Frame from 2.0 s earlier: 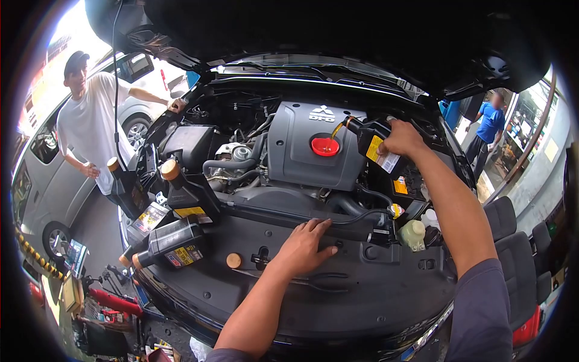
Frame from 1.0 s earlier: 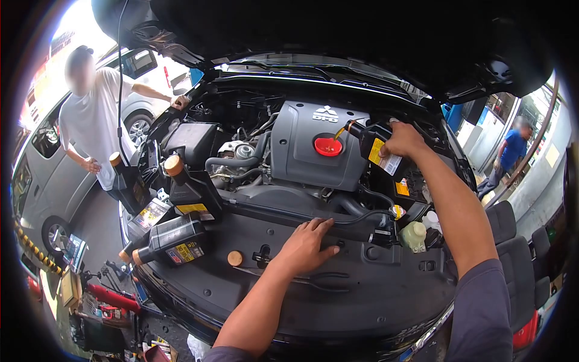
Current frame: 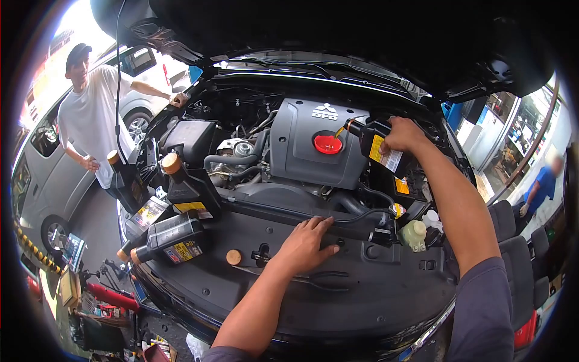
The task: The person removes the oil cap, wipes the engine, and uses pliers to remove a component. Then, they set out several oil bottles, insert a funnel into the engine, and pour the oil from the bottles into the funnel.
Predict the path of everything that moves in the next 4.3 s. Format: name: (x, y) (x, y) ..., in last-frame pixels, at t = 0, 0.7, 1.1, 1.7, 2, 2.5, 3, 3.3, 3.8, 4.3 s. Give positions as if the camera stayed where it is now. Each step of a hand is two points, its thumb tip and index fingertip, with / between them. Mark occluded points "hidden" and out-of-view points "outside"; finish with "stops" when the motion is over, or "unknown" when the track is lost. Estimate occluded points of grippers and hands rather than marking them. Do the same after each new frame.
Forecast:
black oil bottle with yellow label: (380, 143) (376, 143) (373, 146) (366, 150) (363, 152) (363, 148) (363, 148) (363, 146) (362, 141) (356, 135)
right hand: (385, 151)/(391, 127) (382, 150)/(388, 127) (379, 153)/(385, 132) (370, 158)/(377, 142) (366, 160)/(372, 144) (369, 156)/(371, 143) (370, 154)/(371, 141) (370, 154)/(369, 134) (366, 148)/(363, 128) (359, 136)/(354, 121)

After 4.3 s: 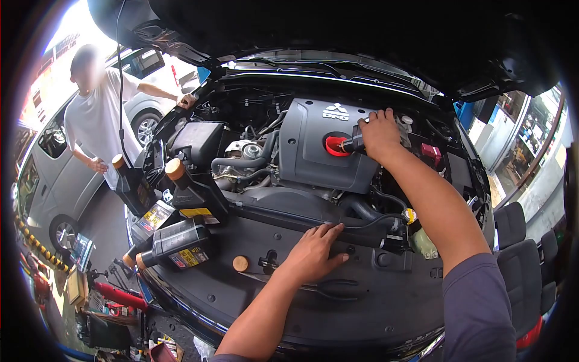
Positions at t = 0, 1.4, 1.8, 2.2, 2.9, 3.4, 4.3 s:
black oil bottle with yellow label: (367, 137) hidden (357, 132) stops

